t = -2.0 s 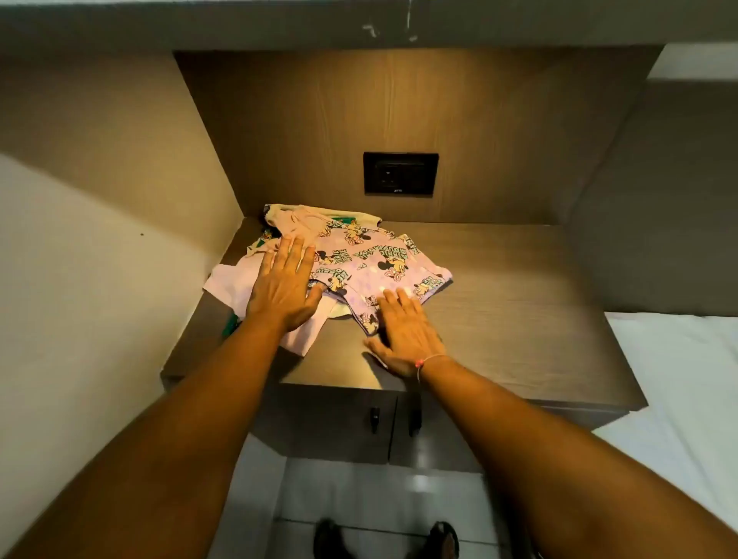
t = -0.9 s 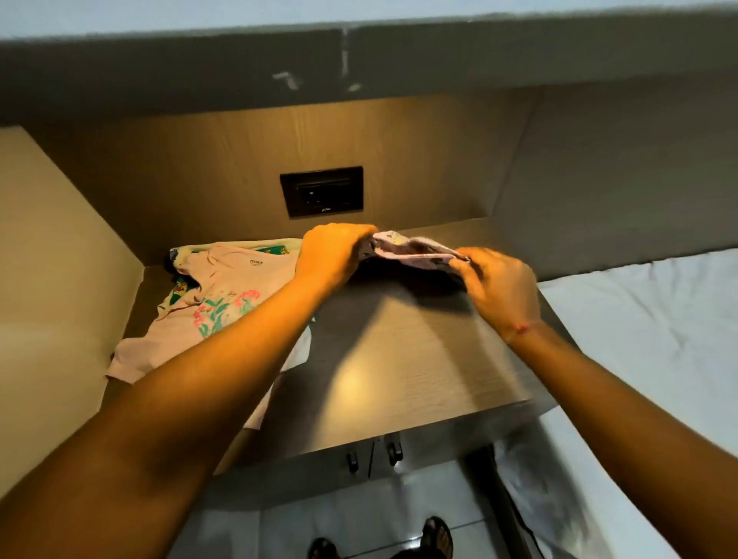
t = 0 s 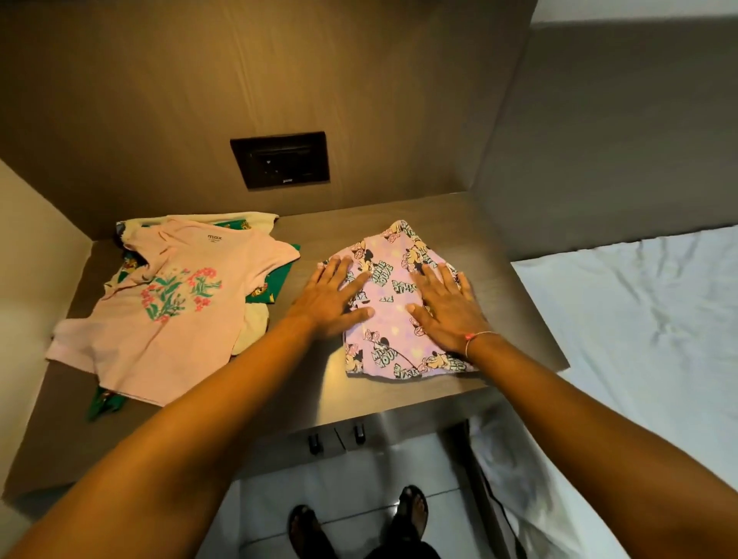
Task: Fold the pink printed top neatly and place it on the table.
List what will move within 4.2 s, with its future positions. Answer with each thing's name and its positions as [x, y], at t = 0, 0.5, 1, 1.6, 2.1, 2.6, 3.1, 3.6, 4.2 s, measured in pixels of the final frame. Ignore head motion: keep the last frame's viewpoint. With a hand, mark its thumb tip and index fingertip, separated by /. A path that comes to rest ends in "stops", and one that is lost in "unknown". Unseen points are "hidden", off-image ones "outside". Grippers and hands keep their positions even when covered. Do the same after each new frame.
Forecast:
pink Minnie Mouse print garment: [394, 302] [405, 322] [397, 327] [385, 300] [390, 313] [381, 330] [386, 357] [395, 318] [443, 313]
left hand: [372, 308]/[367, 267] [370, 403]/[368, 365] [351, 313]/[348, 314] [372, 287]/[350, 258] [360, 287]/[372, 255] [367, 422]/[367, 364] [357, 338]/[353, 334] [369, 285]/[351, 264] [421, 329]/[421, 294]
right hand: [411, 303]/[416, 269] [459, 404]/[444, 370] [458, 317]/[448, 307] [399, 276]/[399, 249] [405, 354]/[417, 321] [416, 413]/[407, 349] [426, 344]/[427, 336] [416, 288]/[430, 269] [447, 337]/[460, 302]

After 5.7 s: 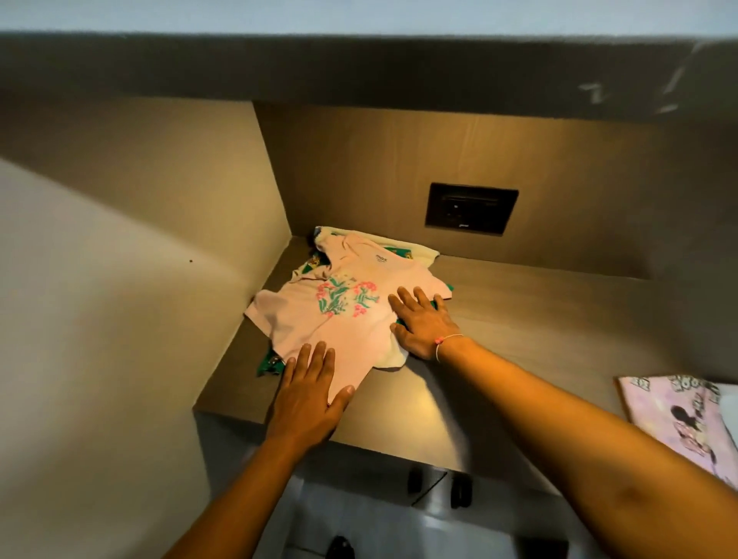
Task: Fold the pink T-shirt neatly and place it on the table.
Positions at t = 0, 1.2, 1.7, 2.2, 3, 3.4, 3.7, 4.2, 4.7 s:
pink floral T-shirt: [343, 305] [353, 312] [384, 266] [491, 343] [481, 368] [499, 368] [500, 369] [476, 372] [484, 380]
green cartoon print garment: [309, 265] [309, 265] [309, 265] [309, 265] [354, 289] [349, 290] [338, 272] stops
cream garment: [393, 355] [393, 355] [393, 355] [393, 355] [322, 340] [321, 353] [314, 318] [304, 306] [304, 306]
left hand: [349, 384]/[327, 345] [287, 346]/[287, 329] [324, 248]/[333, 237] [392, 375]/[402, 364] [387, 325]/[386, 299] [346, 294]/[341, 274] [333, 266]/[325, 249] [438, 391]/[437, 347] [418, 474]/[416, 413]
right hand: [391, 324]/[391, 294] [441, 336]/[431, 319] [495, 247]/[480, 240] [602, 439]/[583, 417] [512, 366]/[530, 334] [505, 378]/[515, 342] [506, 381]/[518, 345] [485, 381]/[492, 342] [570, 517]/[564, 467]

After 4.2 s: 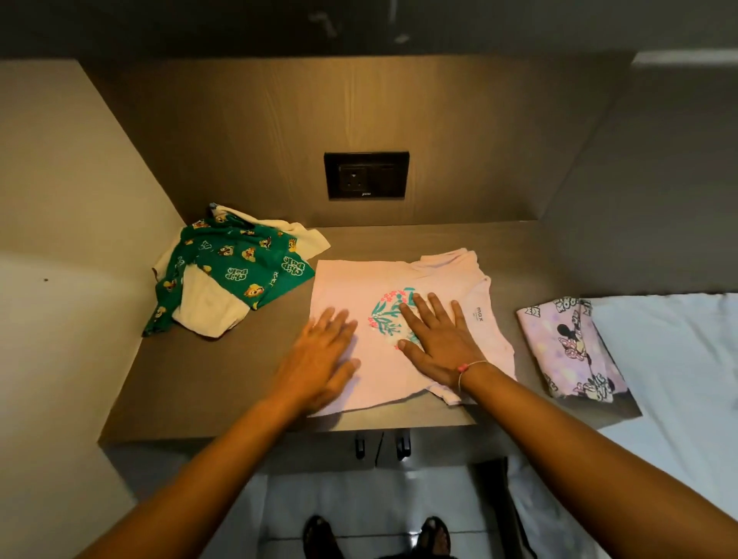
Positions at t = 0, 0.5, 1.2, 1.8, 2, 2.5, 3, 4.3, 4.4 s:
pink floral T-shirt: [394, 332] [404, 341] [410, 357] [403, 336] [403, 334] [399, 331] [403, 355] [408, 350] [406, 361]
left hand: [358, 358]/[353, 317] [350, 440]/[343, 384] [305, 368]/[313, 363] [328, 288]/[318, 281] [374, 334]/[364, 311] [360, 341]/[348, 302] [370, 309]/[361, 273] [367, 419]/[370, 408] [373, 402]/[370, 405]
right hand: [402, 338]/[405, 301] [486, 438]/[478, 398] [503, 364]/[494, 356] [485, 291]/[491, 279] [428, 337]/[422, 329] [446, 335]/[465, 298] [449, 379]/[454, 365] [452, 419]/[438, 409] [446, 412]/[445, 407]

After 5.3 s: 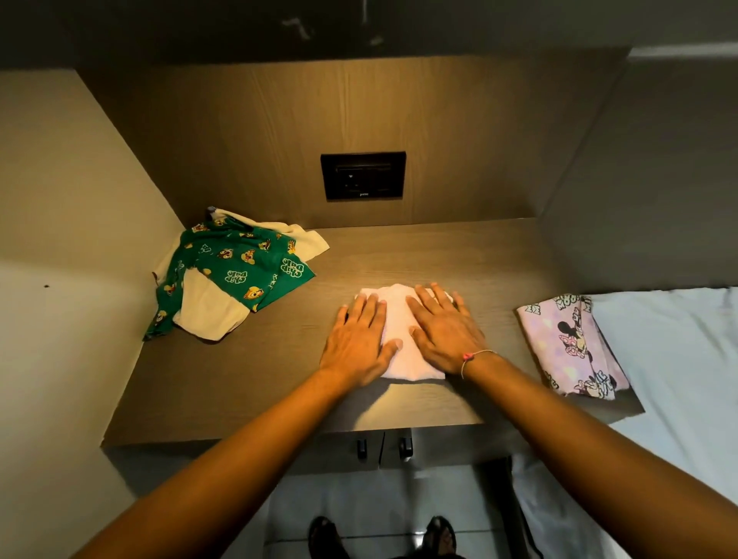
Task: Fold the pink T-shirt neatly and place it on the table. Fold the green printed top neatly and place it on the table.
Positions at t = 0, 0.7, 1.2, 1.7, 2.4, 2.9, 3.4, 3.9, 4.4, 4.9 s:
pink floral T-shirt: [400, 332] [406, 328] [404, 327] [518, 326] [570, 336] [563, 328] stops
green cartoon print garment: [234, 263] [234, 263] [234, 263] [234, 263] [234, 263] [234, 263] [234, 263] [257, 299] [263, 296] [269, 294]
cream garment: [209, 307] [209, 307] [209, 307] [209, 307] [209, 307] [209, 307] [209, 307] [199, 297] [183, 315] [183, 315]
left hand: [399, 338]/[382, 300] [385, 311]/[363, 302] [386, 302]/[384, 294] [480, 312]/[478, 295] [556, 355]/[542, 308] [445, 322]/[427, 284] [246, 328]/[229, 297] [208, 333]/[209, 311] [272, 341]/[266, 321] [252, 304]/[252, 307]
right hand: [411, 324]/[409, 293] [424, 323]/[459, 310] [426, 322]/[429, 318] [543, 302]/[552, 292] [573, 337]/[590, 300] [520, 299]/[530, 265] [279, 306]/[274, 275] [264, 389]/[261, 376] [307, 327]/[300, 302] [288, 312]/[294, 294]

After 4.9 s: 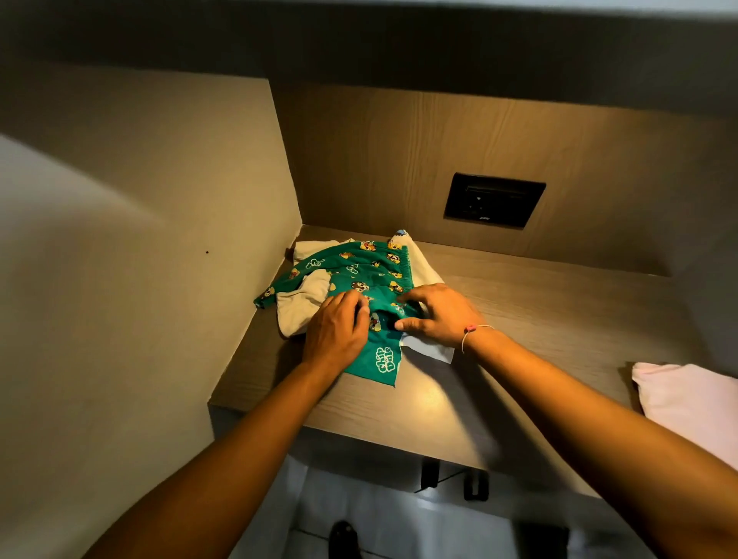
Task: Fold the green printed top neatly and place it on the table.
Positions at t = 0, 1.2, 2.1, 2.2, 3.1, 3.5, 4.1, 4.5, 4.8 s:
green cartoon print garment: [371, 297] [411, 248] [484, 379] [478, 377] [503, 384] [489, 374] [495, 372] [508, 374] [521, 393]
cream garment: [300, 302] [300, 302] [300, 302] [365, 283] [336, 272] stops
left hand: [364, 305]/[362, 308] [324, 281]/[332, 255] [404, 304]/[407, 292] [400, 296]/[396, 281] [472, 307]/[479, 280] [451, 306]/[436, 271] [471, 362]/[463, 319] [418, 460]/[412, 437] [401, 449]/[403, 438]
right hand: [395, 321]/[399, 303] [518, 213]/[503, 202] [547, 362]/[545, 331] [512, 348]/[526, 320] [561, 325]/[563, 306] [539, 327]/[555, 295] [544, 385]/[541, 346] [566, 500]/[568, 452] [596, 504]/[589, 495]

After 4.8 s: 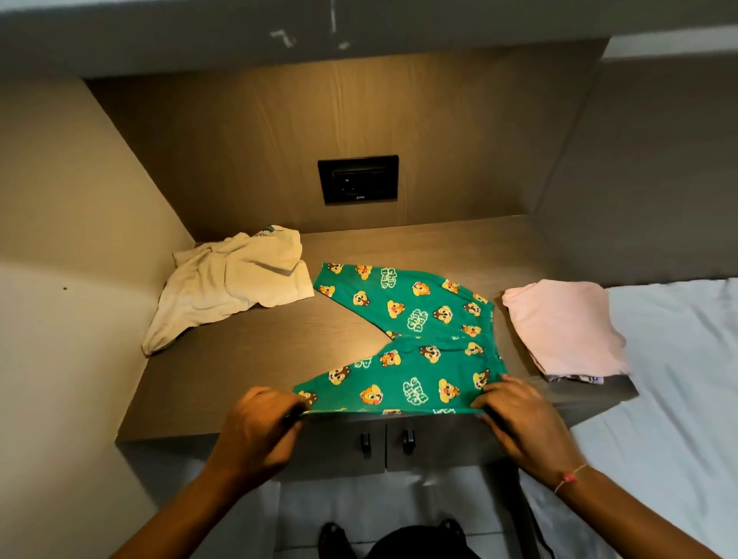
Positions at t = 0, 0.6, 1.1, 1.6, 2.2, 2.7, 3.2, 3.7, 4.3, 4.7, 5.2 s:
green cartoon print garment: [409, 342] [416, 323] [414, 320] [407, 311] [384, 322] [389, 355] [388, 344] [383, 336] [389, 334] [453, 313] [568, 322]
left hand: [301, 421]/[306, 412] [366, 264]/[357, 266] [400, 318]/[391, 287] [381, 295]/[378, 261] [381, 430]/[387, 378] [380, 392]/[377, 384] [372, 301]/[364, 310] [385, 347]/[370, 310] [374, 324]/[360, 319] [440, 297]/[435, 282] [551, 309]/[526, 274]
right hand: [477, 415]/[476, 410] [477, 311]/[482, 309] [411, 340]/[429, 308] [421, 369]/[443, 337] [418, 431]/[406, 374] [428, 396]/[418, 381] [395, 299]/[400, 295] [398, 333]/[395, 301] [401, 335]/[413, 315] [475, 308]/[479, 290] [589, 322]/[608, 298]

